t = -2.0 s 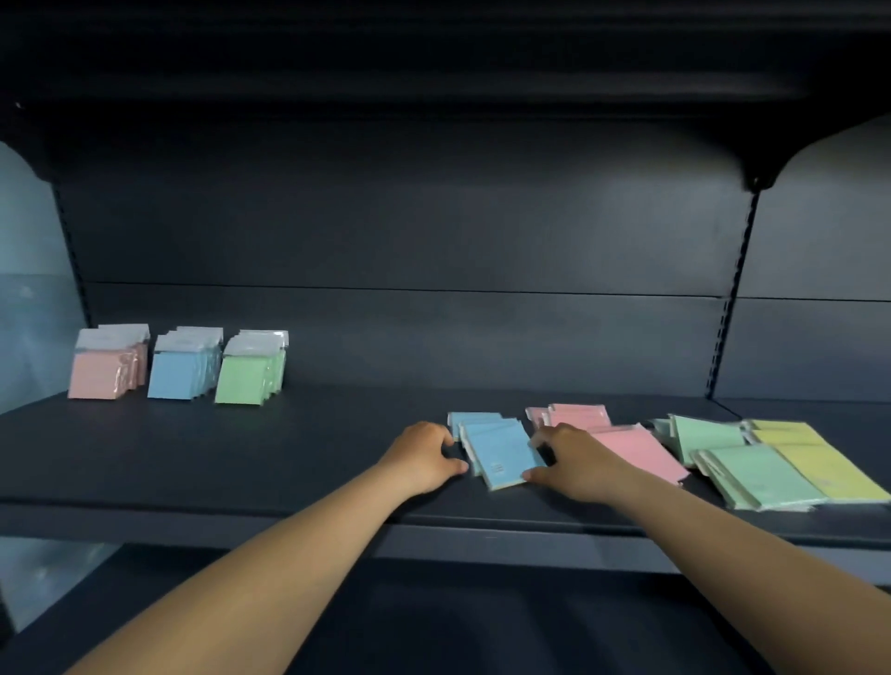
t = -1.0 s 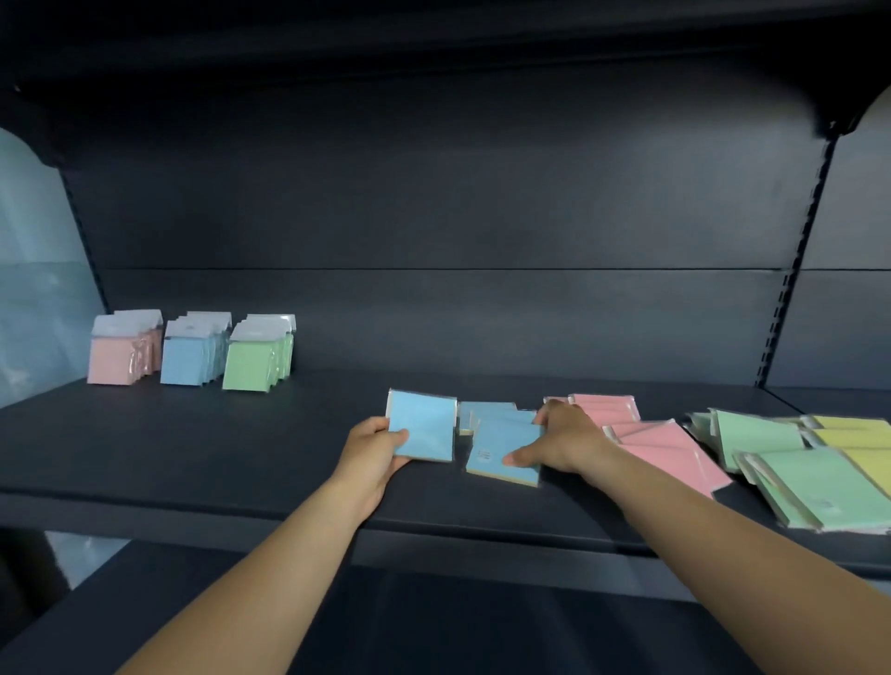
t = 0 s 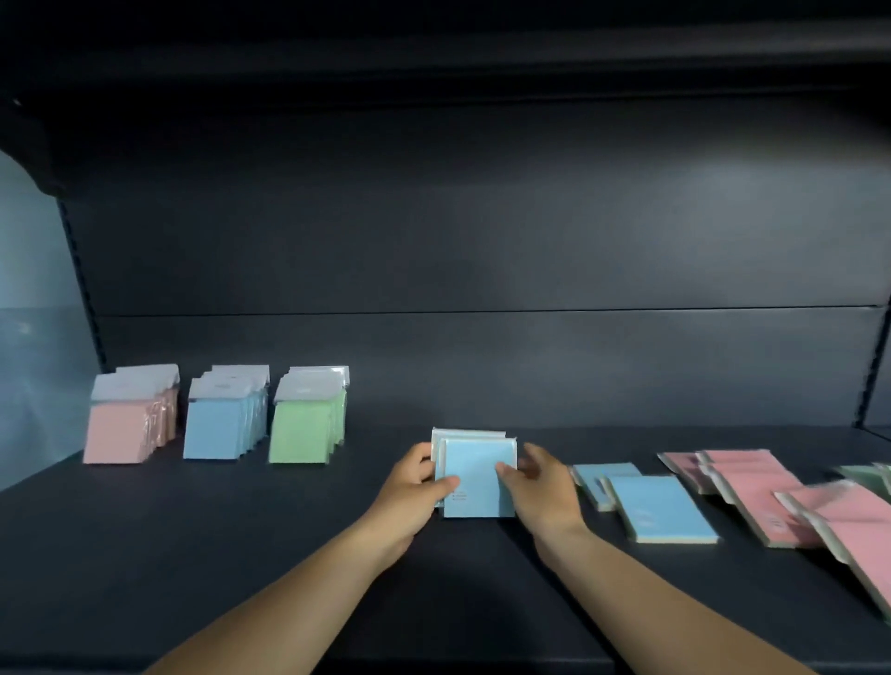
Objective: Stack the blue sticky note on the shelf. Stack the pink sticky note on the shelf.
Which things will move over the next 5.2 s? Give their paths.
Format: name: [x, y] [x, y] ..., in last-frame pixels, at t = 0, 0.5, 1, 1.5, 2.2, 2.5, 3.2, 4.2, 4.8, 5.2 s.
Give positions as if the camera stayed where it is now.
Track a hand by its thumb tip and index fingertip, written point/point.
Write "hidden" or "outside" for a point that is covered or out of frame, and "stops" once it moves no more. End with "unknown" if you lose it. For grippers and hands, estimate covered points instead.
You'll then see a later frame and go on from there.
blue sticky note pack: [479, 477] [409, 418] [407, 417] [408, 416] [408, 416] [408, 416] [408, 416] hidden hidden hidden
blue sticky note pack: [661, 508] [661, 508] [661, 508] [661, 508] [657, 511] [672, 488] [530, 468] [404, 428] stops
left hand: [454, 481]/[456, 456] [388, 420]/[399, 407] [385, 416]/[391, 423] [445, 445]/[418, 458] [598, 488]/[570, 451] [600, 506]/[585, 460] [509, 456]/[508, 418] [385, 422]/[392, 410] [383, 404]/[379, 388] [538, 445]/[529, 411]
right hand: [503, 465]/[504, 446] [423, 413]/[428, 403] [421, 410]/[428, 409] [545, 450]/[558, 430] [665, 521]/[644, 467] [691, 482]/[670, 456] [546, 458]/[543, 444] [420, 418]/[426, 408] [427, 418]/[447, 394] [595, 450]/[601, 410]

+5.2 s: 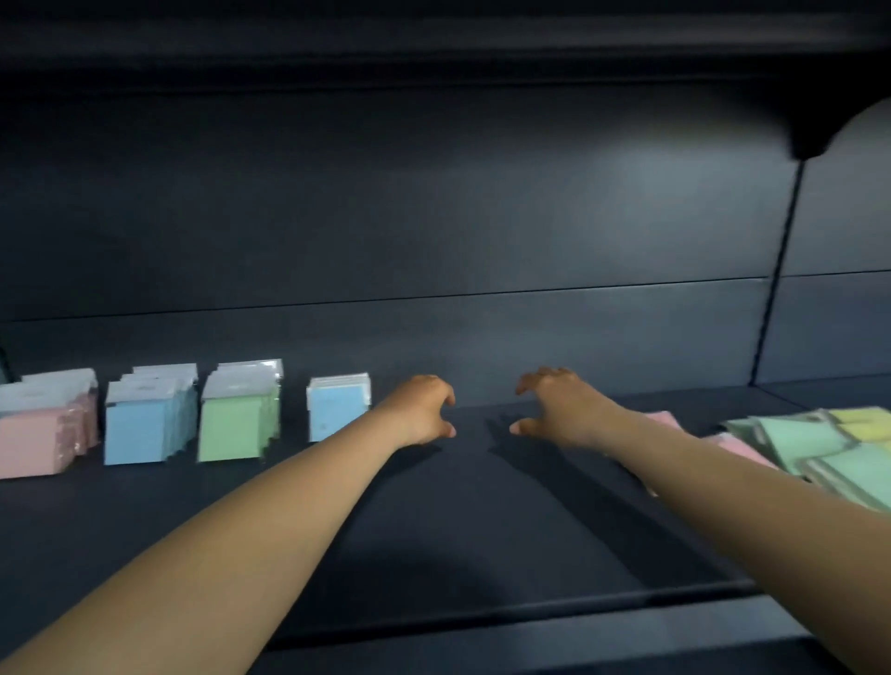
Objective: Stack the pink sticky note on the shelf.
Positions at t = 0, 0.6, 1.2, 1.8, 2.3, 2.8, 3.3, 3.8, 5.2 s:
pink sticky note pack: hidden [746, 502] [812, 484] [733, 485] [517, 408] [439, 397] [449, 393] [447, 383] [447, 383]
pink sticky note pack: hidden hidden hidden hidden [692, 474] [692, 474] [692, 474] [692, 474] [449, 404]
left hand: [458, 423]/[452, 391] [671, 473]/[634, 436] [722, 484]/[685, 453] [722, 501]/[703, 465] [493, 411]/[511, 388] [414, 396]/[423, 388] [447, 383]/[438, 371] [636, 431]/[610, 401] [436, 396]/[430, 372]
right hand: [507, 423]/[515, 386] [772, 522]/[730, 454] [840, 481]/[826, 458] [753, 470]/[767, 439] [549, 395]/[537, 373] [460, 384]/[459, 378] [511, 390]/[520, 367] [716, 444]/[699, 405] [467, 392]/[479, 375]

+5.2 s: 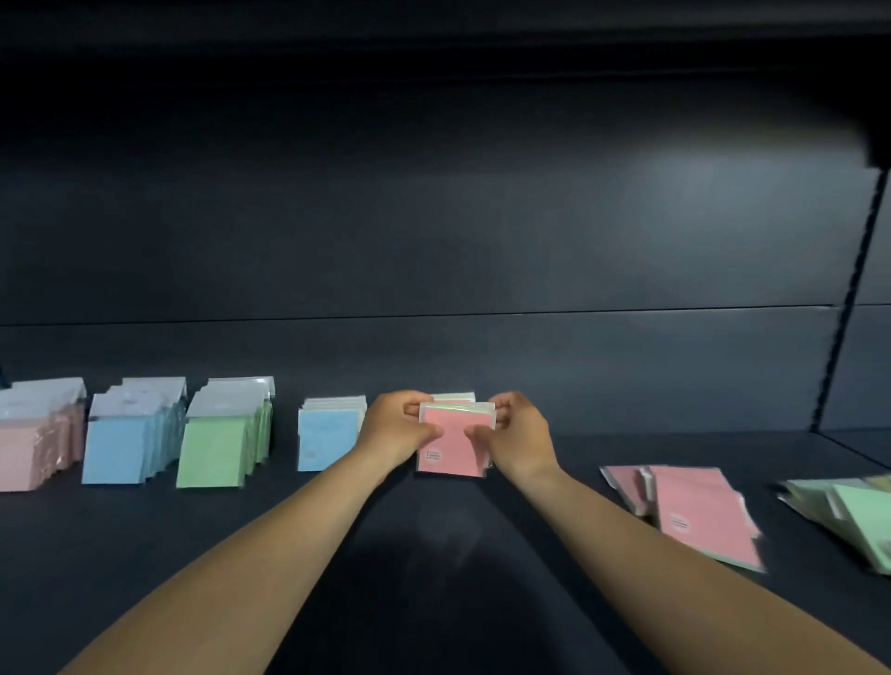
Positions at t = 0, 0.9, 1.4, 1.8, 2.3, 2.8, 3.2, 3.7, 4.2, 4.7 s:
pink sticky note pack: [703, 516] [703, 516] [755, 526] [846, 531] [846, 521] [630, 492] [583, 485] [561, 480] hidden hidden
pink sticky note pack: [622, 484] [622, 484] [622, 484] [622, 484] [637, 486] [652, 489] [663, 495] [590, 485] [448, 444] [437, 448]
left hand: [438, 431]/[434, 402] [455, 427]/[444, 398] [626, 467]/[602, 436] [667, 477]/[633, 444] [688, 510]/[688, 468] [569, 476]/[572, 440] [534, 477]/[535, 449] [541, 465]/[540, 441] [426, 446]/[423, 410] [430, 456]/[433, 415]
right hand: [474, 429]/[488, 410] [525, 448]/[549, 410] [706, 528]/[711, 479] [777, 525]/[768, 492] [777, 503]/[775, 479] [673, 498]/[672, 453] [666, 516]/[653, 486] [596, 485]/[600, 456] [449, 451]/[469, 408] [434, 457]/[451, 407]

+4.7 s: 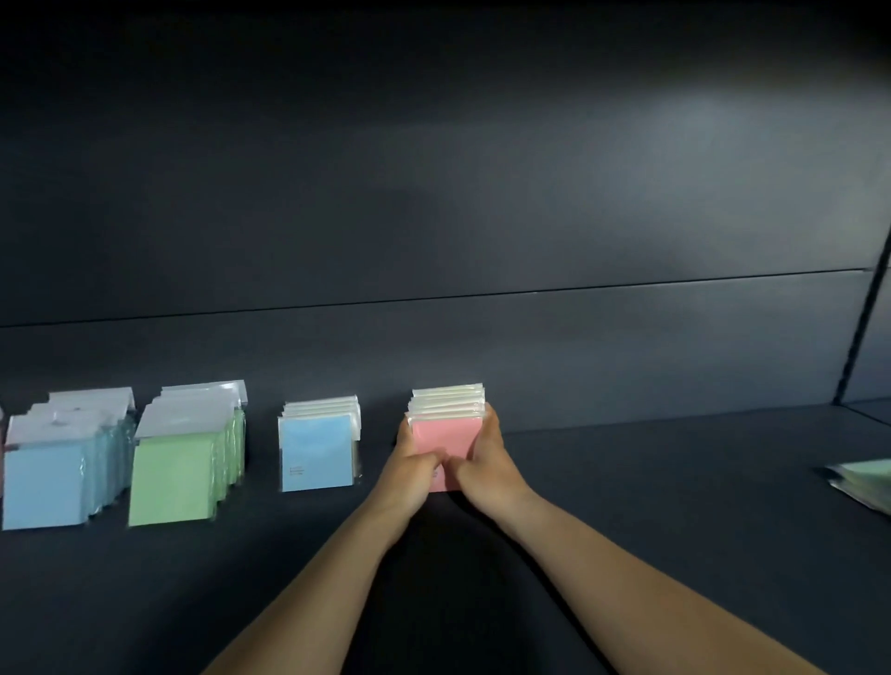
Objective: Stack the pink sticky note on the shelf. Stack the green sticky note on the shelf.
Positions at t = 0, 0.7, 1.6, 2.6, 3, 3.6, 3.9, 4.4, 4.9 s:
green sticky note pack: hidden hidden hidden outside outside [885, 540] [663, 445] [556, 416] [563, 415]
left hand: [438, 461]/[438, 413] [547, 493]/[503, 471] outside outside outside [873, 539]/[855, 487] [640, 437]/[645, 414] [535, 409]/[530, 397] [556, 416]/[530, 405]
right hand: [445, 463]/[459, 403] [735, 487]/[715, 439] outside outside outside outside/[865, 484] [683, 433]/[679, 414] [576, 404]/[578, 395] [641, 423]/[647, 402]

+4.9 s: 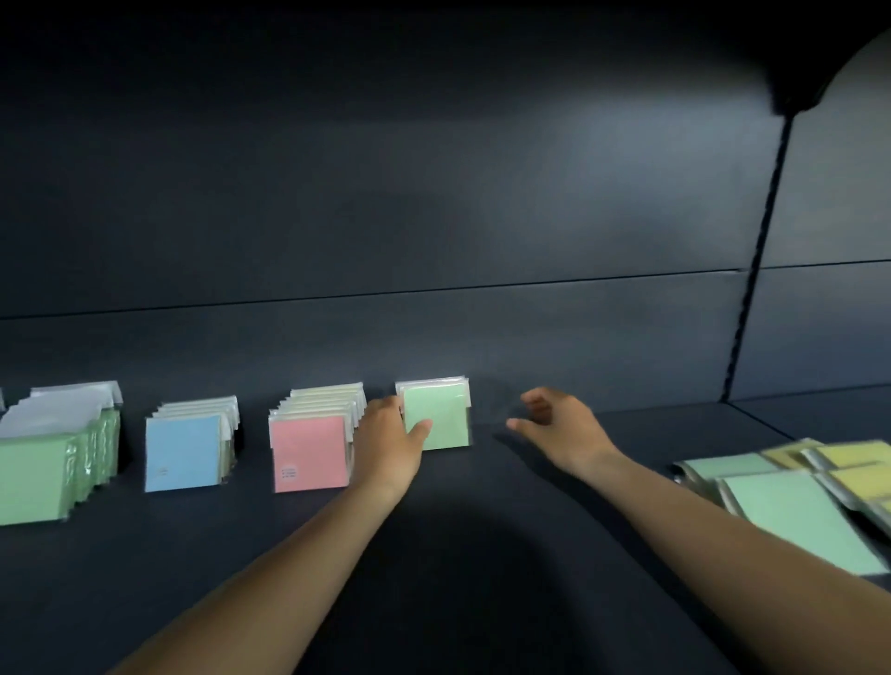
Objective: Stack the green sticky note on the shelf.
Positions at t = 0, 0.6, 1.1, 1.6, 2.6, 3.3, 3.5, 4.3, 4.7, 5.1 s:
green sticky note pack: [800, 519] [793, 532] [699, 493] [627, 471] hidden hidden hidden hidden hidden hidden
green sticky note pack: hidden hidden [809, 502] [751, 483] [646, 475] [639, 476] [613, 464] hidden hidden hidden
green sticky note pack: hidden hidden hidden [763, 521] [753, 501] [715, 483] [664, 477] [438, 415] [432, 415] [431, 423]
left hand: [425, 415]/[407, 404] [667, 477]/[621, 448] [680, 490]/[683, 475] [611, 456]/[618, 448] [616, 475]/[617, 450] [621, 456]/[634, 447] [628, 473]/[625, 447] [420, 421]/[413, 400] [418, 430]/[408, 393] [417, 422]/[411, 408]
right hand: [506, 422]/[520, 401] [817, 554]/[765, 473] [789, 469]/[772, 444] [765, 506]/[724, 459] [765, 525]/[733, 468] [710, 476]/[711, 444] [664, 462]/[672, 416] [448, 418]/[458, 384] [435, 432]/[446, 391] [435, 432]/[456, 389]

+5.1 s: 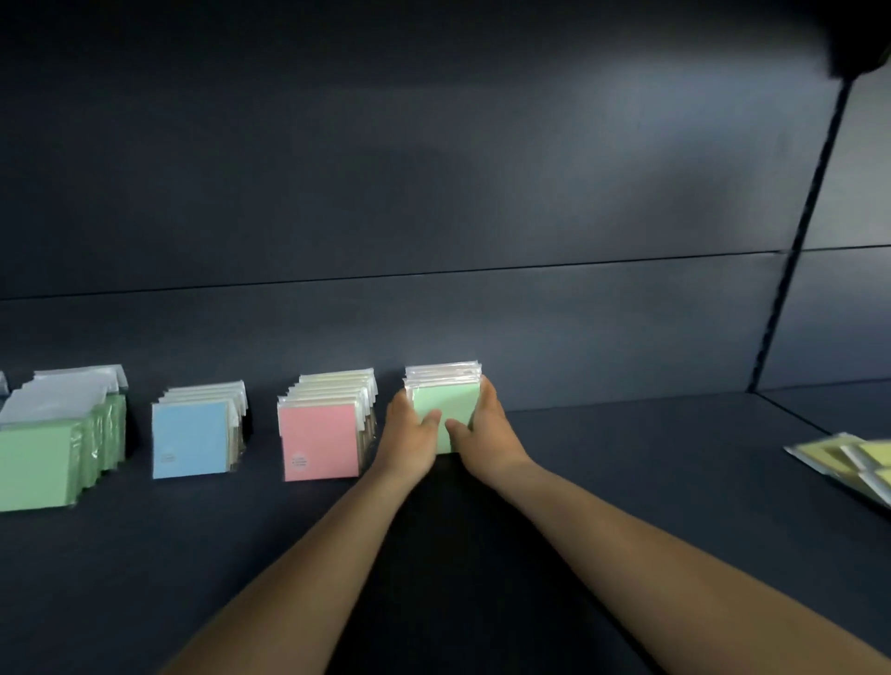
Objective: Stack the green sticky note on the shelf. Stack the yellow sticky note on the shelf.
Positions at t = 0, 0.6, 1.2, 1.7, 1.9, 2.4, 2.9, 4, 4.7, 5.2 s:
yellow sticky note pack: outside outside outside outside outside outside [839, 511] hidden hidden hidden
yellow sticky note pack: outside outside outside outside outside outside outside [761, 477] [733, 471] hidden
yellow sticky note pack: [823, 459] [823, 459] [823, 459] [823, 459] [823, 459] [823, 459] [823, 459] [874, 469] [879, 493] [698, 478]
left hand: [431, 410]/[425, 395] [667, 465]/[625, 440] outside [863, 517]/[853, 491] [800, 497]/[792, 471] [816, 485]/[819, 471] [809, 495]/[802, 461] [746, 462]/[723, 430] [719, 455]/[699, 430] [702, 470]/[673, 428]
right hand: [450, 421]/[471, 375] [841, 507]/[808, 444] outside outside outside outside outside outside/[845, 446] outside/[862, 450] [720, 475]/[731, 444]

